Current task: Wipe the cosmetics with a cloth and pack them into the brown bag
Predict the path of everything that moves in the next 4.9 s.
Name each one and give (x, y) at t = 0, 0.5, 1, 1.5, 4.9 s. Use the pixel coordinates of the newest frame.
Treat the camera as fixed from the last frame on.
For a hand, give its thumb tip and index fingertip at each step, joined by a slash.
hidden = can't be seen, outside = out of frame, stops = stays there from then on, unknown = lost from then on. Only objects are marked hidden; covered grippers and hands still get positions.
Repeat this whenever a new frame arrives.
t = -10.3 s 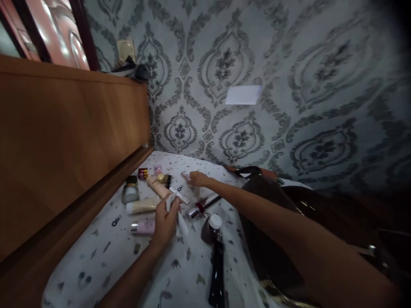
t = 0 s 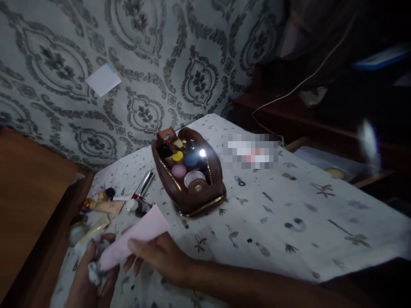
white wiping cloth: (96, 265) (105, 270) (108, 255) outside hidden
pink cosmetic tube: (132, 238) (142, 228) (130, 280) (99, 302) (165, 154)
left hand: (98, 241)/(110, 238) (109, 246)/(118, 240) (111, 248)/(117, 238) (41, 287)/(60, 293) unknown
right hand: (126, 246)/(114, 257) (124, 251)/(124, 234) (119, 299)/(123, 290) outside/(116, 305) (164, 151)/(161, 144)

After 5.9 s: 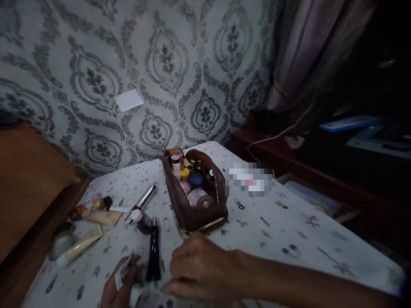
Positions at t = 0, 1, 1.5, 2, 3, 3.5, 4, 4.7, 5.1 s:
white wiping cloth: (126, 275) (90, 240) (99, 252) (112, 271) (105, 269) (105, 270) (105, 271) (111, 288) (136, 255)
pale gold tube with white cap: (80, 246) hidden hidden (125, 255) (126, 281) (126, 276) (135, 280) (130, 268) (171, 226)
left hand: (135, 258)/(138, 259) (91, 241)/(91, 234) unknown
right hand: (162, 284)/(186, 289) (133, 261)/(138, 270) (137, 260)/(141, 266) (134, 260)/(132, 250) (126, 301)/(122, 280) (136, 274)/(131, 274) (130, 296)/(125, 283) (119, 306)/(118, 259) (168, 229)/(162, 213)

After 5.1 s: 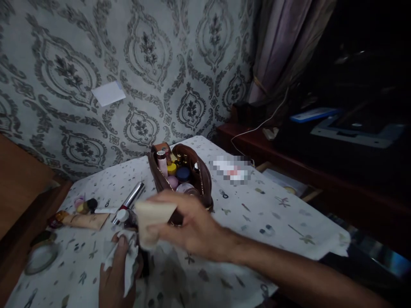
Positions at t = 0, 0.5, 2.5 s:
white wiping cloth: (123, 255) (137, 257) (141, 256)
pale gold tube with white cap: (153, 222) (173, 167) (168, 166)
left hand: (132, 259)/(126, 242) (137, 236)/(142, 236) (143, 240)/(143, 239)
right hand: (148, 225)/(142, 210) (178, 157)/(176, 162) (172, 166)/(167, 160)

